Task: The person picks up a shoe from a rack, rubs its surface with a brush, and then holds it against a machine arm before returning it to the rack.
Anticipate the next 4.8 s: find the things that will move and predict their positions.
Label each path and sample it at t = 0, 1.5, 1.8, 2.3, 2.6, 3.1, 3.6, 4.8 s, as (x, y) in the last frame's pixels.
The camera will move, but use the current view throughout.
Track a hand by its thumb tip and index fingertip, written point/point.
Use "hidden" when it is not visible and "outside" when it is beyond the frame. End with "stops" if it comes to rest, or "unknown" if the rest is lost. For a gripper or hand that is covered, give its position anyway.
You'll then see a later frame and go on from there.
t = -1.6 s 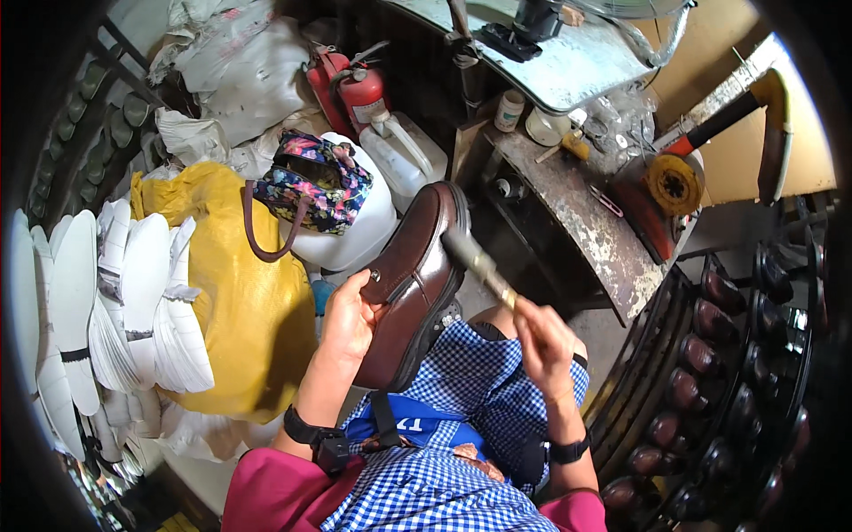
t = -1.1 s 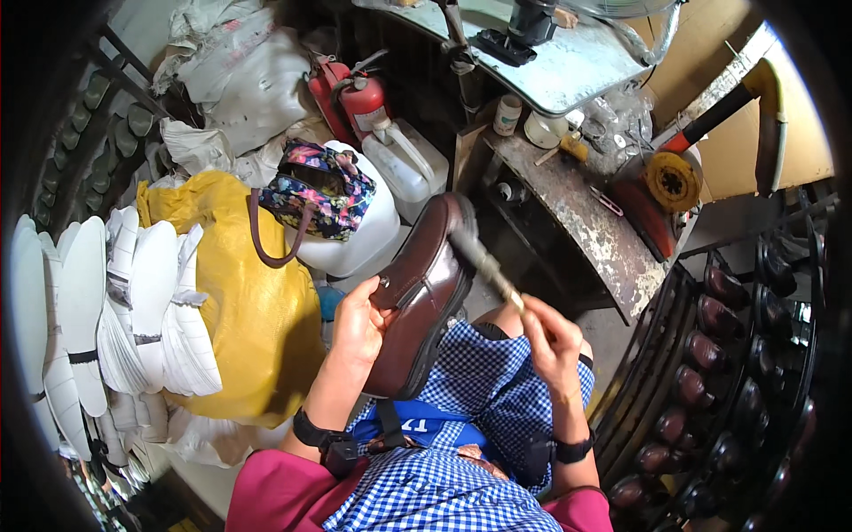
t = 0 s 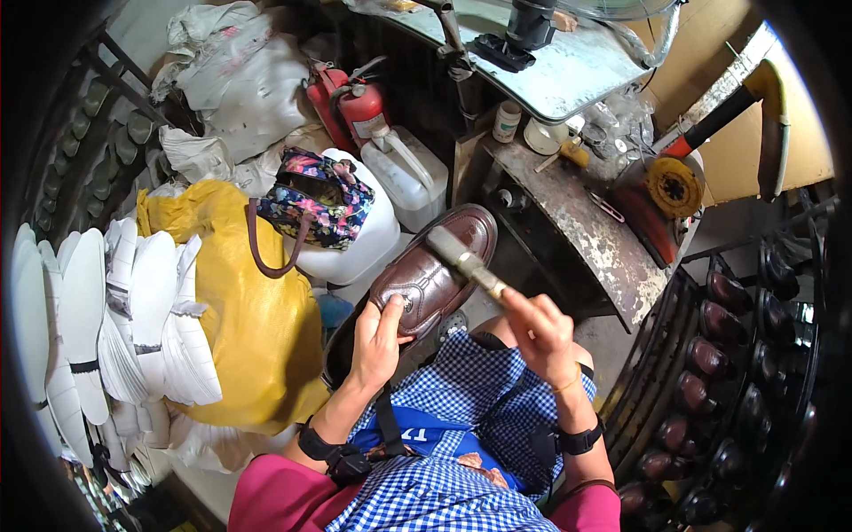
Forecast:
brown leather loafer: (415, 286) (483, 287) (491, 320) (510, 349) (535, 371) (809, 385) hidden hidden
brush with a yellowish wooden handle: (471, 266) (594, 194) stops
left hand: (395, 296)/(402, 278) (449, 297)/(460, 281) (464, 328)/(476, 312) (479, 344)/(496, 330) (515, 381)/(515, 372) (517, 314)/(523, 313) (509, 319)/(511, 318) (551, 327)/(558, 322)
right hand: (511, 316)/(507, 291) (554, 265)/(562, 245) (559, 305)/(577, 280) (597, 320)/(591, 318) (563, 398)/(571, 353) (772, 441)/(781, 421) unknown

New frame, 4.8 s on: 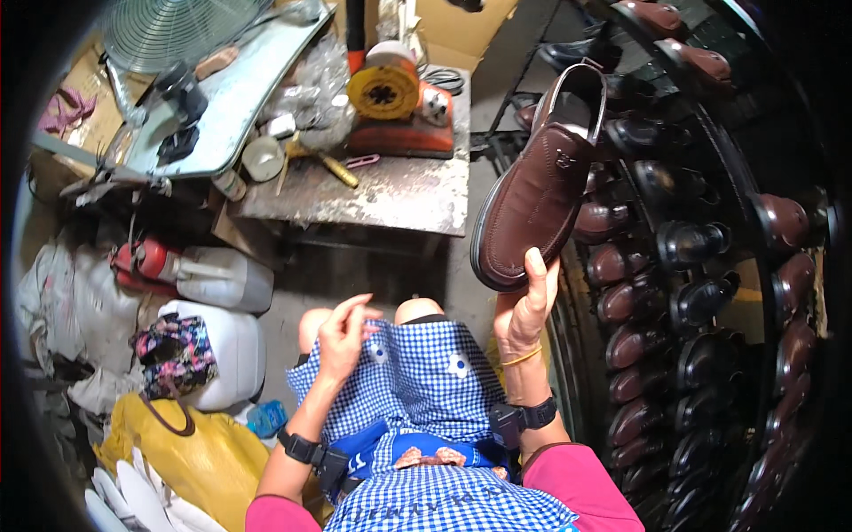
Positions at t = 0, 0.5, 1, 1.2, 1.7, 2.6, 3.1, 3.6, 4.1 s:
brown leather loafer: (539, 186) (484, 200) (475, 199) (478, 207) (477, 213) (493, 164) (482, 53) (472, 51) (485, 45)
left hand: (360, 310)/(367, 299) (448, 293)/(430, 255) (444, 274)/(435, 249) (444, 289)/(440, 257) (449, 297)/(436, 267) (449, 312)/(454, 304) (443, 320)/(449, 314) stops

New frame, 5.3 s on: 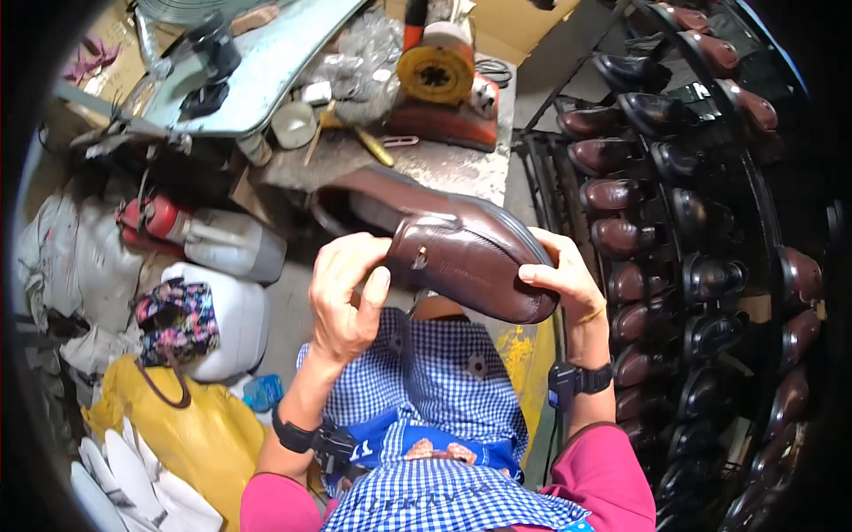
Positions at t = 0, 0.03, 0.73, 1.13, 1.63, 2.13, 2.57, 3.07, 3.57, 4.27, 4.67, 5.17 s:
brown leather loafer: (439, 247) (427, 257) (340, 336) (346, 333) (342, 331) (336, 318) (346, 326) (348, 328) (330, 320) (283, 312) (306, 312) (477, 305)
brush with a yellowish wooden handle: (369, 141) (369, 141) (365, 146) (313, 109) (305, 118) (364, 156) (382, 279) (417, 281) (425, 166) (396, 142) (412, 167) (412, 167)
left hand: (383, 276)/(381, 251) (379, 279)/(380, 260) (302, 385)/(329, 363) (335, 366)/(349, 349) (365, 314)/(366, 295) (328, 301)/(350, 286) (328, 324)/(343, 305) (332, 323)/(349, 307) (332, 327)/(338, 307) (281, 307)/(288, 284) (321, 325)/(318, 300) (412, 324)/(419, 308)
right hand: (523, 272)/(508, 238) (512, 282)/(495, 246) (375, 166)/(387, 144) (335, 120)/(339, 113) (316, 123)/(319, 116) (430, 179)/(425, 166) (446, 289)/(435, 268) (471, 288)/(459, 270) (464, 198)/(463, 182) (415, 163)/(417, 153) (417, 197)/(421, 176) (552, 344)/(559, 280)

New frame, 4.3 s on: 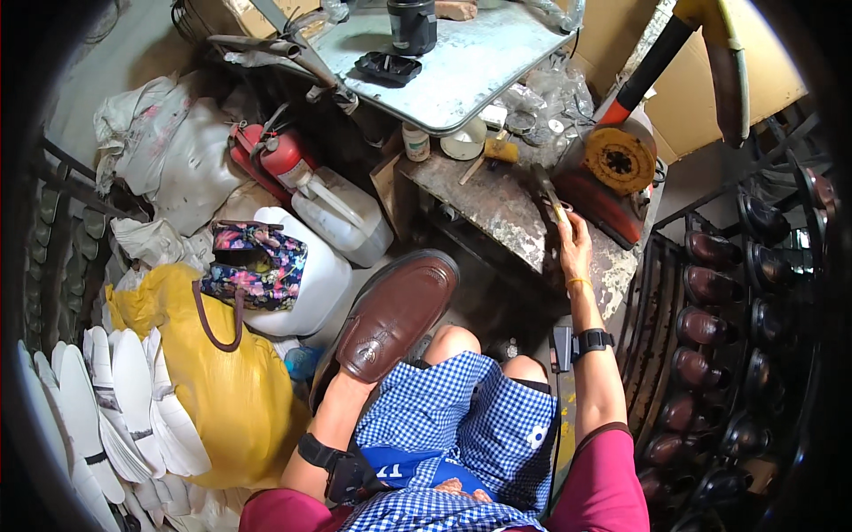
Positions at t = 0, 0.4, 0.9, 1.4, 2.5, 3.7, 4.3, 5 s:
brown leather loafer: (393, 319) (412, 327) (600, 404) hidden hidden hidden hidden hidden
brown leather loafer: hidden hidden hidden hidden hidden (714, 179) (709, 164) (708, 220)
brush with a yellowish wooden handle: (550, 196) (557, 228) stops
left hand: (390, 313)/(404, 292) (418, 344)/(425, 318) (532, 395)/(542, 382) (459, 343)/(461, 345) (454, 347)/(456, 349) (472, 347)/(473, 347) stops
right hand: (559, 224)/(564, 214) (558, 263)/(566, 242) (629, 453)/(655, 401) unknown

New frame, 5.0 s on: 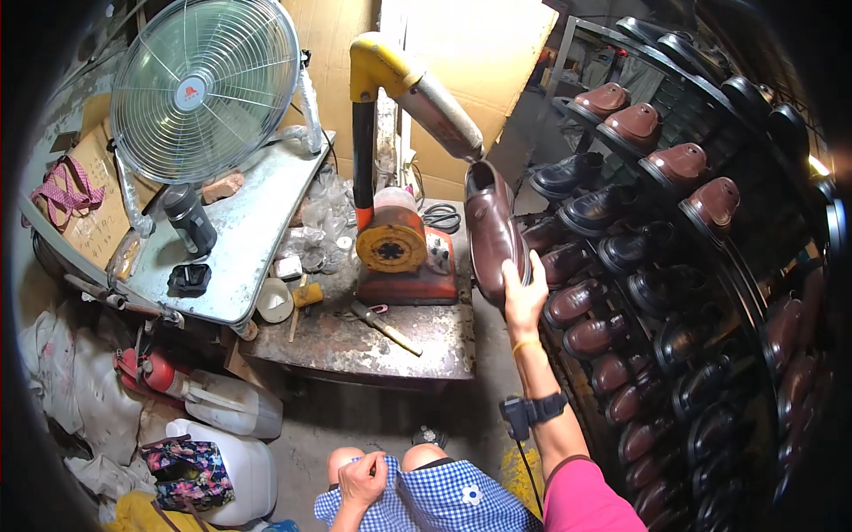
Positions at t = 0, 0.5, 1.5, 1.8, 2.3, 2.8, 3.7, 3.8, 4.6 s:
brown leather loafer: (495, 233) (561, 283) (749, 259) stops
brown leather loafer: (783, 330) (783, 330) (779, 329) (772, 348) (609, 294) (494, 236) (474, 192) (482, 191) (487, 192)
left hand: (380, 459)/(381, 458) (369, 463)/(373, 462) (359, 465)/(364, 465) (357, 465)/(362, 466) (363, 466)/(366, 464) (371, 463)/(373, 462) stops
right hand: (510, 262)/(527, 250) (572, 361)/(615, 334) (783, 351)/(777, 365) (762, 384)/(768, 378) (622, 385)/(622, 354) (524, 271)/(512, 269) (498, 202)/(495, 209) (502, 202)/(501, 208) (497, 200)/(532, 202)

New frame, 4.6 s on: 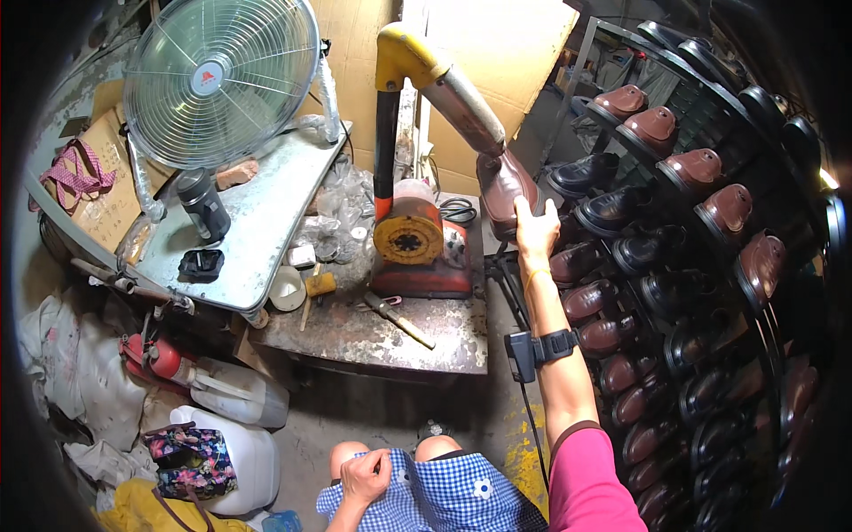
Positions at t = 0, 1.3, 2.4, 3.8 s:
brown leather loafer: (507, 190) (775, 308) stops
brown leather loafer: (796, 394) (796, 394) (796, 394) (544, 250)
right hand: (517, 198)/(550, 201) (777, 342)/(773, 340) (798, 409)/(789, 403) (567, 284)/(559, 280)

